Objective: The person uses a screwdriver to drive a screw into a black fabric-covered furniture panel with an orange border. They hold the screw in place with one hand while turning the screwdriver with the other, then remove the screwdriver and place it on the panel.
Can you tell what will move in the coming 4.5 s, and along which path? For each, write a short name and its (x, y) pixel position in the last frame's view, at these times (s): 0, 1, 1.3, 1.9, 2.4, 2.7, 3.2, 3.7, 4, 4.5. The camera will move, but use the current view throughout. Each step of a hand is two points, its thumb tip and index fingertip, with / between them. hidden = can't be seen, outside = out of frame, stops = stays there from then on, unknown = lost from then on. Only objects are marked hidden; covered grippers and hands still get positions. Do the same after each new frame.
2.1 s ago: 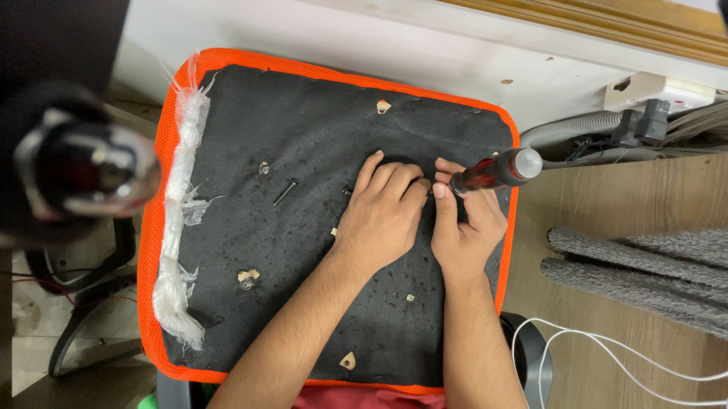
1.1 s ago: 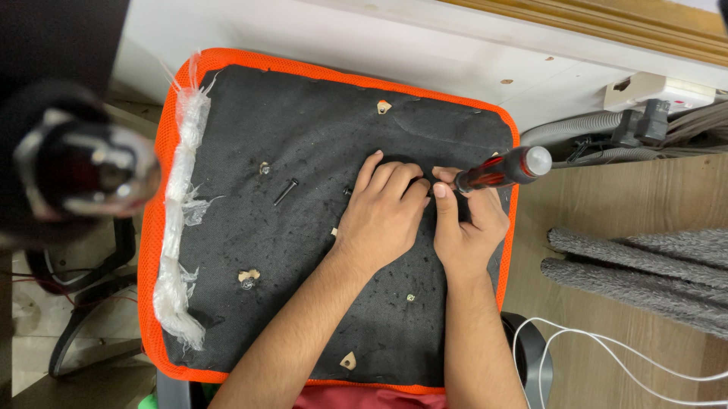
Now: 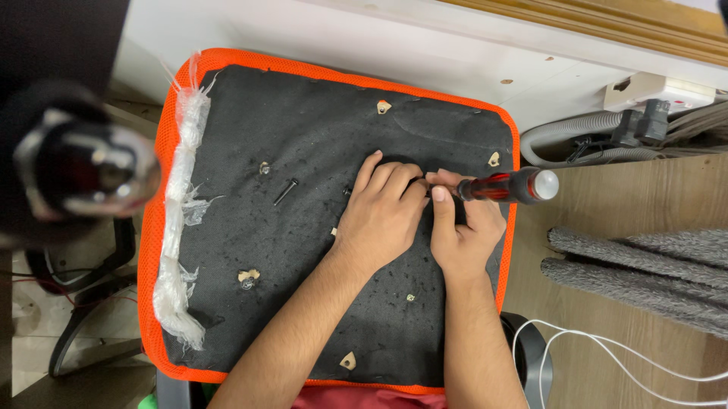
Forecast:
red and black screwdriver: (498, 187) (493, 185) (498, 188) (484, 179) (493, 191) (489, 187) (492, 186) (494, 185) (483, 164) (478, 187)
left hand: (425, 199)/(423, 185) (425, 205)/(426, 186) (425, 200)/(425, 188) (423, 202)/(423, 191) (422, 201)/(420, 189) (422, 201)/(421, 190) (420, 200)/(421, 194) (423, 208)/(431, 197) stops

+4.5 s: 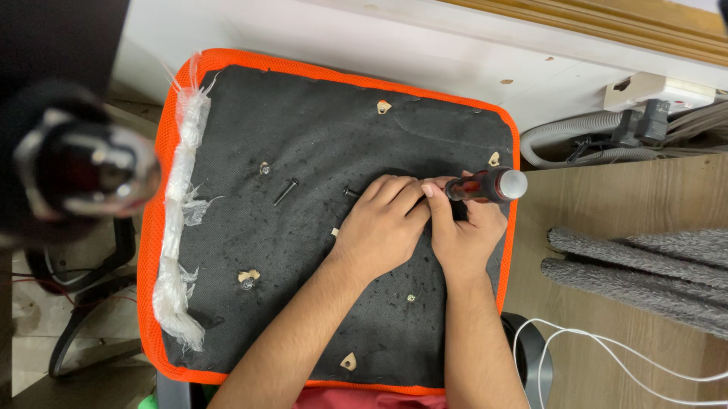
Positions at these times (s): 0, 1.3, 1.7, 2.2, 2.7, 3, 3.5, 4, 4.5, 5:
red and black screwdriver: (478, 187) (495, 173) (489, 182) (487, 186) (488, 172) (484, 171) (474, 185) (470, 173) (485, 180) (490, 180)

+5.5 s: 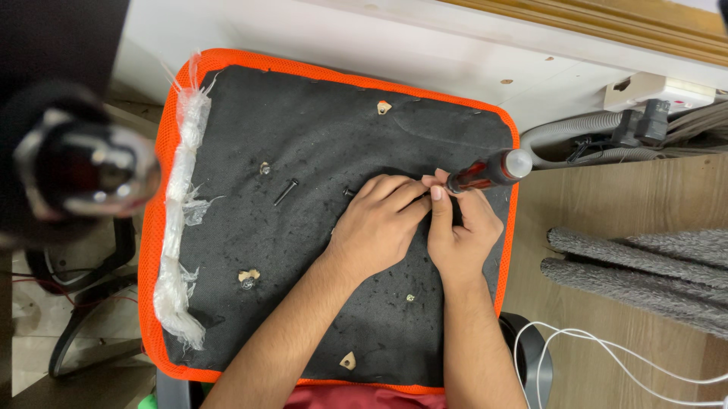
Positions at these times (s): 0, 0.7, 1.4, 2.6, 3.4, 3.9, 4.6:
red and black screwdriver: (482, 174) (472, 170) (455, 160) (494, 179) (492, 178) (486, 174) (483, 177)

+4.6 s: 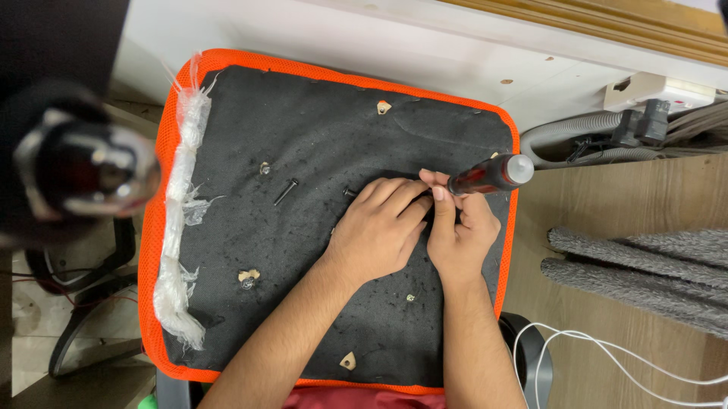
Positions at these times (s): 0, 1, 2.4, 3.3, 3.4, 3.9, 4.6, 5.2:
red and black screwdriver: (483, 177) (485, 180) (482, 184) (508, 179) (505, 178) (488, 171) (494, 168) (510, 181)

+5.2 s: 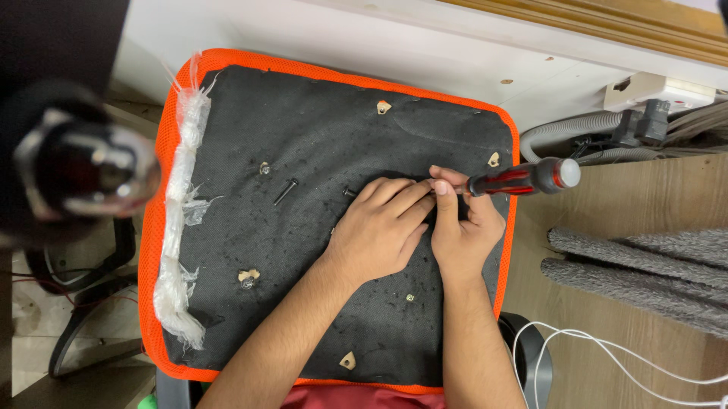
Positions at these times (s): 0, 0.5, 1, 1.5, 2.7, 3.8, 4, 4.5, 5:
red and black screwdriver: (511, 181) (503, 176) (495, 176) (498, 170) (503, 180) (497, 175) (488, 173) (501, 181) (501, 178)
right hand: (443, 180)/(440, 173) (443, 180)/(445, 181) (442, 183)/(446, 184) (443, 183)/(452, 183) (436, 181)/(435, 178) (434, 183)/(436, 171) (435, 183)/(431, 179) (437, 184)/(442, 170) (436, 181)/(432, 175)

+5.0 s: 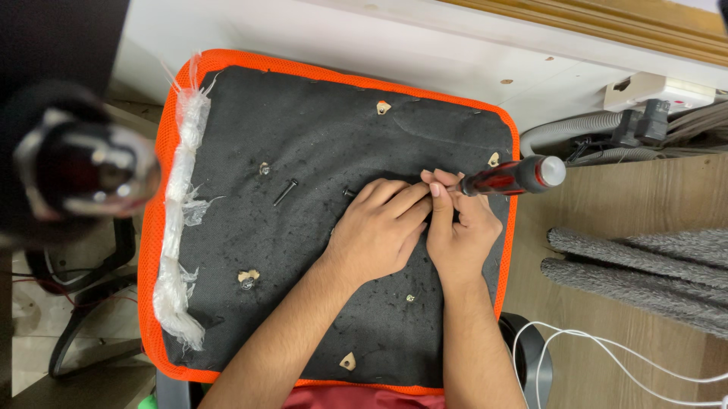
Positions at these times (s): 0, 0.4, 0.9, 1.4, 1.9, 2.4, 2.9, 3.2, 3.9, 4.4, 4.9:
red and black screwdriver: (502, 178) (478, 186) (497, 179) (483, 174) (487, 187) (489, 168) (493, 169) (485, 184) (495, 158) (497, 158) (482, 164)
right hand: (436, 182)/(432, 175) (431, 184)/(432, 188) (440, 185)/(445, 183) (438, 183)/(446, 188) (436, 184)/(437, 190) (443, 186)/(445, 187) (443, 184)/(437, 181) (436, 184)/(440, 183) (435, 182)/(444, 180) (442, 183)/(446, 181) (440, 186)/(434, 180)

